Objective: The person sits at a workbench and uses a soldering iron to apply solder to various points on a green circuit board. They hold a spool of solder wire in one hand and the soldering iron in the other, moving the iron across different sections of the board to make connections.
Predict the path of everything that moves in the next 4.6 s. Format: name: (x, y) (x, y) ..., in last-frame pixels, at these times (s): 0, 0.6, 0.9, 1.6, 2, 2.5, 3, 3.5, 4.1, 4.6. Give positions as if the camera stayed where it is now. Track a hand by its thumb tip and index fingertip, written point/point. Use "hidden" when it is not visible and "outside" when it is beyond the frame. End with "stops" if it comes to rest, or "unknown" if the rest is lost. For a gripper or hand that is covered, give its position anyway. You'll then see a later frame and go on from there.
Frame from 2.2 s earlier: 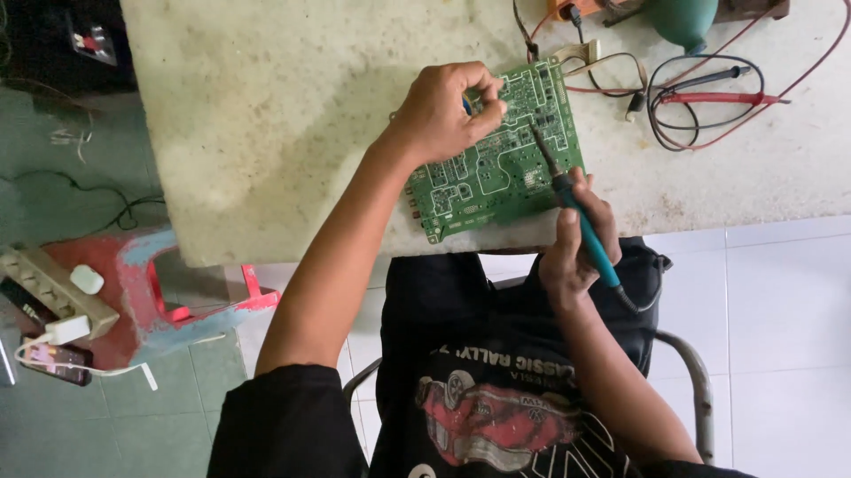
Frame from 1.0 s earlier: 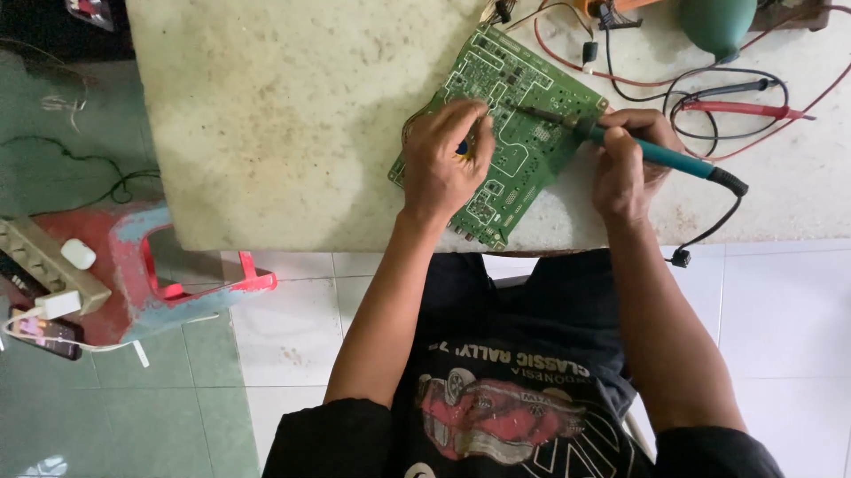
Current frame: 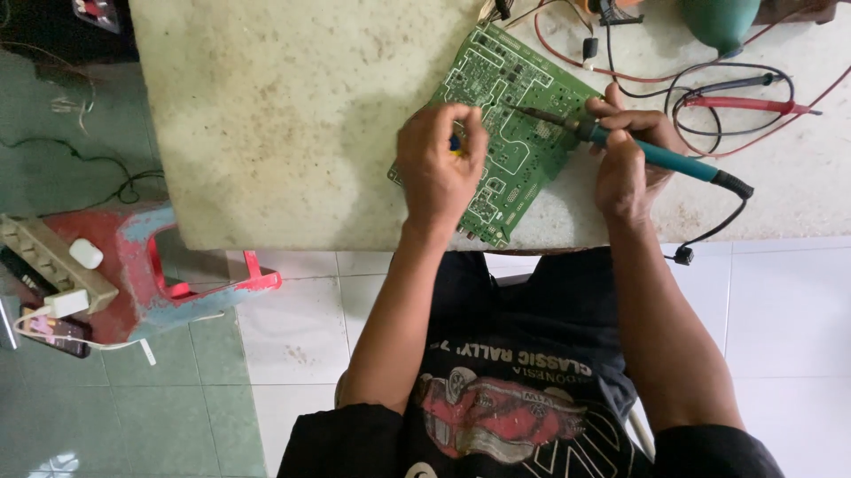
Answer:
teal soldering iron: (633, 146) (650, 101) (641, 113) (633, 91) stops
blue solder wire spool: (455, 142) (424, 163) (453, 169) stops
left hand: (475, 113)/(471, 119) (443, 133)/(442, 141) (469, 141)/(467, 150) stops
right hand: (617, 132)/(610, 123) (632, 91)/(617, 86) (605, 101)/(593, 97) (587, 86)/(577, 87) stops

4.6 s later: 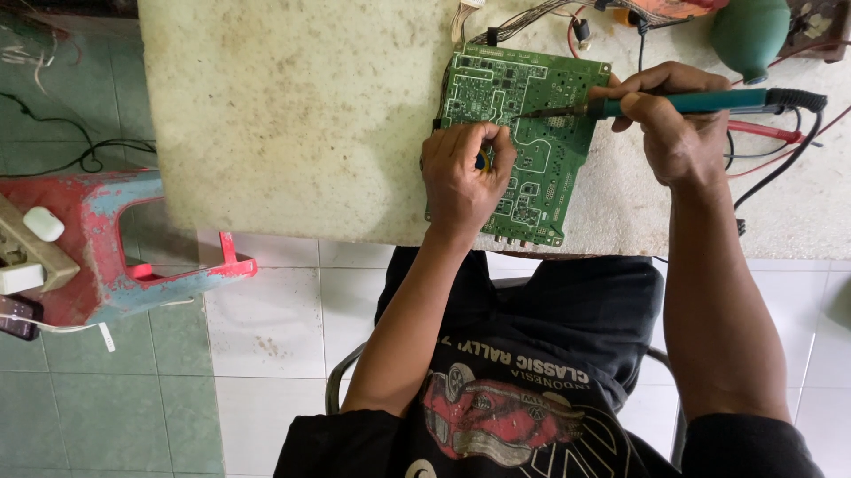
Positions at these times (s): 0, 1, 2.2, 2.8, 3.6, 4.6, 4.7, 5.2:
teal soldering iron: (668, 104) (668, 104) (650, 169) (633, 176) stops
blue solder wire spool: (481, 162) (481, 161) (464, 124) (469, 125) stops
left hand: (500, 133)/(498, 144) (501, 132)/(498, 143) (495, 110)/(491, 120) stops
right hand: (629, 99)/(615, 100) (632, 99)/(619, 103) (622, 154)/(615, 146) (603, 158)/(599, 149) stops

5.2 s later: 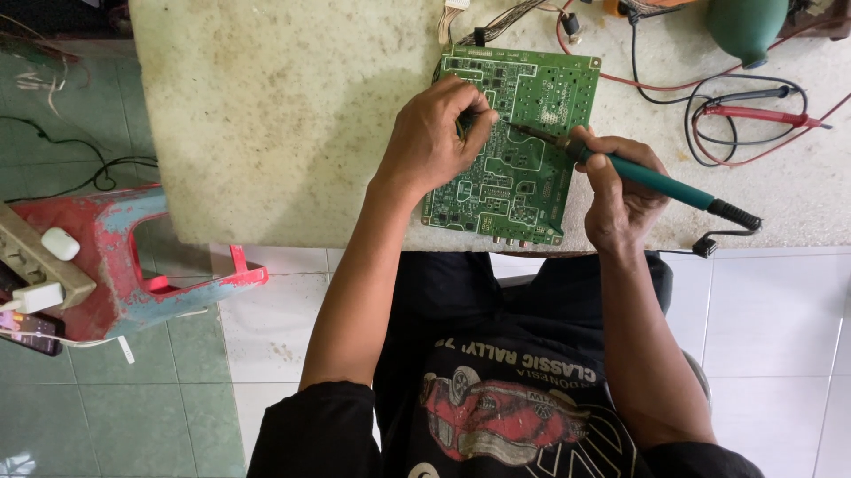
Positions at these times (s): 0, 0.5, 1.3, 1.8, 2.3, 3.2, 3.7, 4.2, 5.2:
teal soldering iron: (630, 170) (630, 170) (632, 170) (636, 174) outside outside stops
blue solder wire spool: (464, 122) (464, 122) (465, 121) (466, 124) (417, 120) (488, 101) (585, 83) (660, 69) (655, 71)
left hand: (492, 115)/(480, 121) (491, 115)/(479, 120) (493, 115)/(481, 120) (492, 117)/(480, 124) (430, 93)/(427, 96) (470, 82)/(463, 51) (523, 117)/(522, 81) (417, 70)/(388, 28) (415, 78)/(397, 66)
right hand: (593, 154)/(594, 146) (595, 153)/(593, 147) (597, 152)/(595, 146) (600, 154)/(600, 146) outside (697, 97)/(661, 59) (691, 80)/(724, 34) (591, 104)/(609, 70) (594, 112)/(612, 84)

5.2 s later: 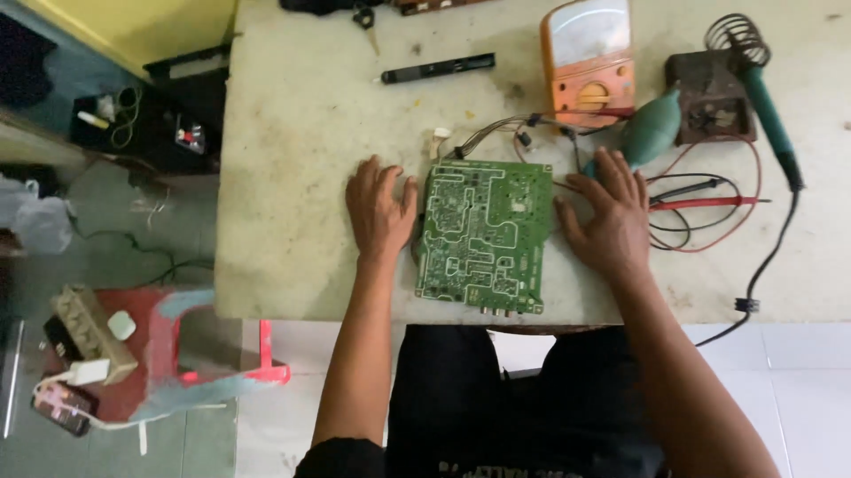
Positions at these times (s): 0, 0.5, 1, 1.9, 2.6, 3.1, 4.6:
green circuit board: (485, 235) (485, 235) (485, 235) (485, 235) (500, 207) stops
teal soldering iron: (765, 109) (765, 109) (765, 109) (765, 109) (765, 109) (765, 109) outside
left hand: (413, 180)/(398, 172) (408, 173)/(399, 165) (410, 172)/(401, 165) (394, 199)/(390, 190) (432, 187)/(429, 165) (475, 101)/(469, 58) (656, 143)/(698, 102)
right hand: (557, 202)/(568, 180) (563, 196)/(571, 177) (565, 193)/(573, 176) (576, 184)/(580, 174) (587, 218)/(594, 230) (672, 219)/(677, 217) outside

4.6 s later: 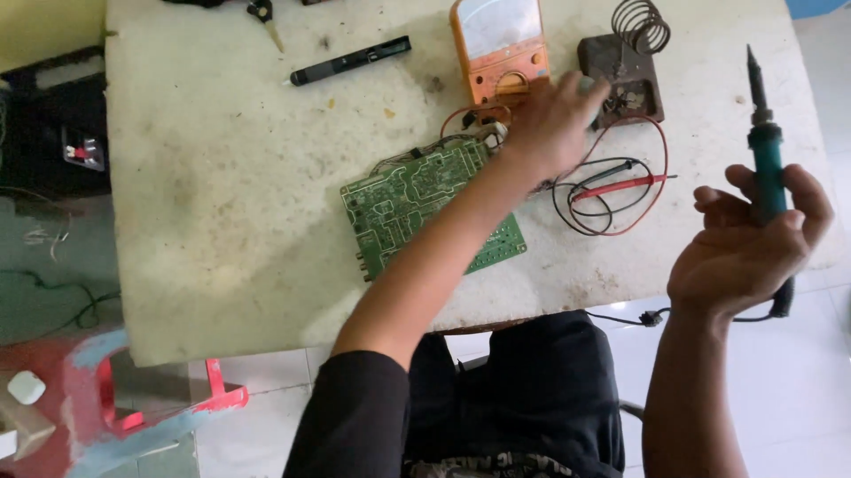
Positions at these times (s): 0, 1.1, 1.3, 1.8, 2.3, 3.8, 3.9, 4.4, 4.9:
teal soldering iron: (769, 175) (530, 202) (522, 221) (570, 195) (556, 251) (526, 269) (495, 292) (461, 332) (486, 277)
blue solder wire spool: hidden (465, 220) (417, 234) (331, 288) (330, 371) (444, 434) (398, 393) (438, 389) (357, 326)
left hand: (572, 130)/(605, 86) (462, 229)/(481, 215) (400, 230)/(434, 223) (344, 246)/(340, 273) (373, 400)/(343, 381) outside/(428, 401) (391, 442)/(371, 379) (433, 367)/(457, 352) (385, 322)/(378, 312)
right hand: (790, 219)/(788, 175) (497, 222)/(547, 215) (495, 225)/(540, 238) (566, 179)/(573, 231) (530, 312)/(580, 279) (506, 287)/(544, 297) (485, 302)/(515, 320) (468, 354)/(478, 356) (485, 288)/(510, 283)

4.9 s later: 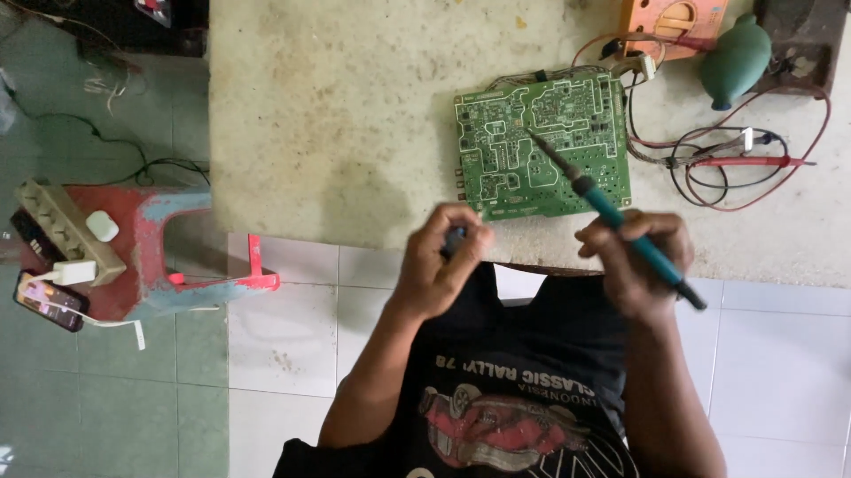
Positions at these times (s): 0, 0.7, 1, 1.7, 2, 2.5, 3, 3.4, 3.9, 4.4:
teal soldering iron: (617, 220) (638, 120) (623, 127) (620, 132) (618, 131) (647, 149) (620, 195) stops
blue solder wire spool: (455, 240) (451, 181) (459, 185) stops
left hand: (488, 242)/(480, 231) (478, 172)/(466, 155) (479, 172)/(471, 169) (482, 162)/(474, 166) (484, 163)/(477, 165) (480, 157)/(480, 151) (484, 159)/(480, 161) stops
right hand: (596, 232)/(627, 233) (665, 108)/(628, 116) (620, 125)/(637, 112) (615, 121)/(633, 118) (613, 119)/(631, 118) (638, 143)/(629, 135) (599, 179)/(609, 179) (591, 177)/(599, 180) (582, 179)/(593, 182) (584, 183)/(593, 184)

